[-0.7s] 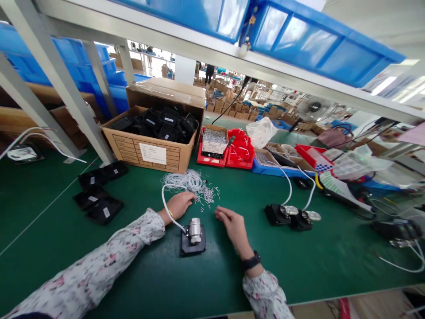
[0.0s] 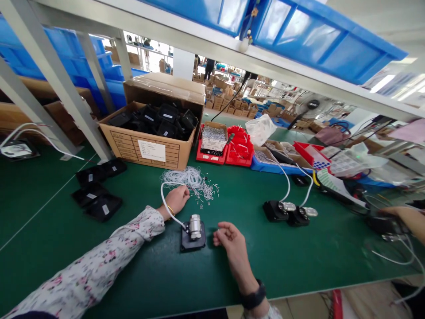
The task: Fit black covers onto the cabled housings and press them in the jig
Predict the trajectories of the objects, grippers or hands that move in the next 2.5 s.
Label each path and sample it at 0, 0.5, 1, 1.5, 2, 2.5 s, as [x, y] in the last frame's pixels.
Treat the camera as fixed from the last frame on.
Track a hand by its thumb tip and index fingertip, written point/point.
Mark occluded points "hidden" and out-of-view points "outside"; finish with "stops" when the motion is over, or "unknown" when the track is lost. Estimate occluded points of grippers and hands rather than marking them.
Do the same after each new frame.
left hand: [187, 197]/[188, 197] [183, 205]/[184, 207] [178, 256]/[181, 259] [180, 252]/[182, 255] [160, 212]/[161, 211] [166, 192]/[171, 185]
right hand: [217, 230]/[218, 228] [210, 248]/[211, 246] [208, 255]/[203, 250] [210, 257]/[203, 250] [211, 264]/[206, 250] [203, 260]/[211, 231]

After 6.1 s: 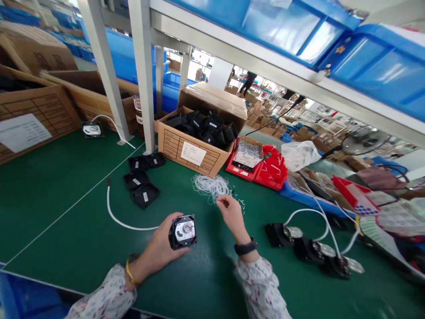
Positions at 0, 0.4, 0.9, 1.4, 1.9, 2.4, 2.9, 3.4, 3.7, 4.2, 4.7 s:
black housing with metal cylinder and white cable: [183, 231] [184, 231] [183, 229] [183, 228] [206, 236] [201, 235] [203, 236] stops
thin white gasket ring: hidden [204, 181] [227, 176] [238, 246] [240, 246] [192, 274] [208, 243] [205, 238] stops
left hand: [184, 246]/[181, 216] [183, 246]/[181, 214] [184, 242]/[180, 213] [187, 240]/[181, 212] [207, 259]/[207, 221] [206, 259]/[205, 221] [205, 260]/[203, 221] [204, 260]/[200, 213] [204, 258]/[196, 214] [201, 256]/[198, 224] [200, 254]/[202, 223]
right hand: [219, 200]/[219, 202] [206, 175]/[205, 177] [236, 163]/[238, 167] [261, 244]/[260, 238] [244, 229]/[245, 232] [209, 252]/[211, 257] [215, 231]/[217, 234] [210, 222]/[210, 224] [204, 220]/[200, 221] [202, 218]/[202, 222] [207, 218]/[207, 223]

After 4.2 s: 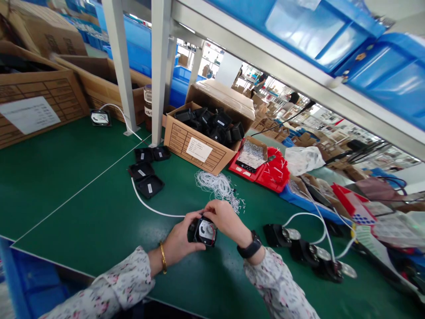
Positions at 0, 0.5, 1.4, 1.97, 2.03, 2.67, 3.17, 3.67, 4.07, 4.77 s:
black housing with metal cylinder and white cable: [205, 231] [206, 231] [207, 230] [208, 229] [208, 229] [196, 243] [206, 230] [206, 228] [197, 227] [198, 238]
black plastic cover: [149, 186] [149, 186] [149, 186] [149, 186] [149, 186] [145, 187] [228, 204] [242, 264] [210, 230] [201, 233]
left hand: [203, 249]/[201, 218] [202, 247]/[206, 217] [201, 216]/[205, 211] [199, 234]/[206, 208] [198, 235]/[206, 207] [197, 243]/[207, 221] [198, 243]/[204, 207] [204, 244]/[205, 208] [205, 250]/[203, 209] [202, 241]/[207, 214]
right hand: [205, 212]/[205, 216] [210, 213]/[210, 218] [218, 237]/[219, 220] [215, 242]/[219, 220] [215, 242]/[218, 220] [153, 200]/[153, 197] [239, 199]/[232, 198] [243, 275]/[253, 247] [208, 250]/[217, 214] [199, 252]/[205, 231]

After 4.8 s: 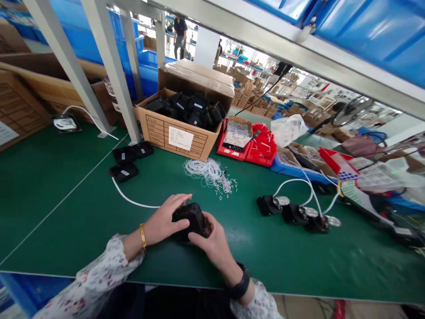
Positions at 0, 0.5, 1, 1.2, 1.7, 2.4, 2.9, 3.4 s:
black housing with metal cylinder and white cable: [188, 223] [206, 213] [218, 221] stops
black plastic cover: [191, 218] [206, 223] [218, 233] stops
left hand: [190, 225]/[194, 200] [205, 231]/[203, 211] [205, 208]/[211, 205] [218, 199]/[222, 199] [217, 195]/[217, 197] [205, 209]/[202, 205] [208, 207]/[205, 204] [204, 206]/[204, 204]
right hand: [190, 235]/[195, 215] [217, 231]/[212, 218] [228, 196]/[230, 197] [228, 196]/[230, 196] [235, 209]/[235, 207] [229, 213]/[227, 214] [229, 196]/[229, 197] [237, 233]/[235, 232]

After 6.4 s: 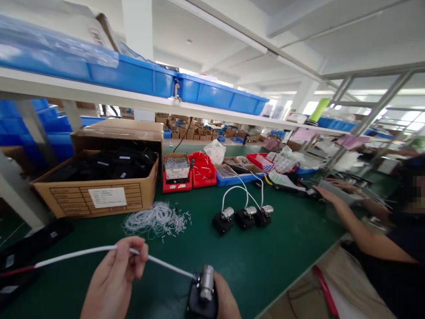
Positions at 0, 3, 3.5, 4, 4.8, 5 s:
black housing with metal cylinder and white cable: [204, 292] hidden hidden [228, 207] stops
black housing with metal cylinder and white cable: hidden hidden outside outside [76, 299] [74, 299]

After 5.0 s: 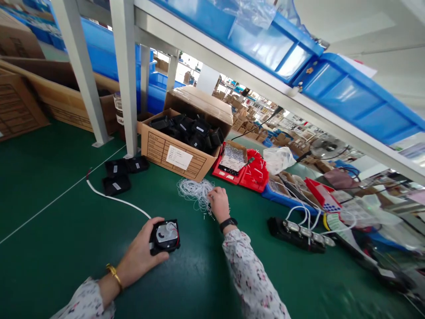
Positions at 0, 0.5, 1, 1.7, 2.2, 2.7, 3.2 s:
black housing with metal cylinder and white cable: [166, 235] [168, 233] [168, 233] [168, 233] [166, 236] [189, 240] [186, 236]
thin white gasket ring: [208, 198] [219, 178] [221, 190] [229, 215] [232, 258] [231, 260] [200, 248]
left hand: [167, 249]/[163, 221] [167, 242]/[166, 219] [168, 241]/[166, 219] [169, 242]/[166, 220] [168, 248]/[163, 221] [191, 260]/[188, 224] [188, 260]/[189, 221]
right hand: [210, 197]/[209, 196] [226, 170]/[227, 172] [231, 183]/[230, 184] [235, 205]/[235, 207] [268, 255]/[268, 255] [241, 256]/[242, 260] [213, 242]/[215, 248]

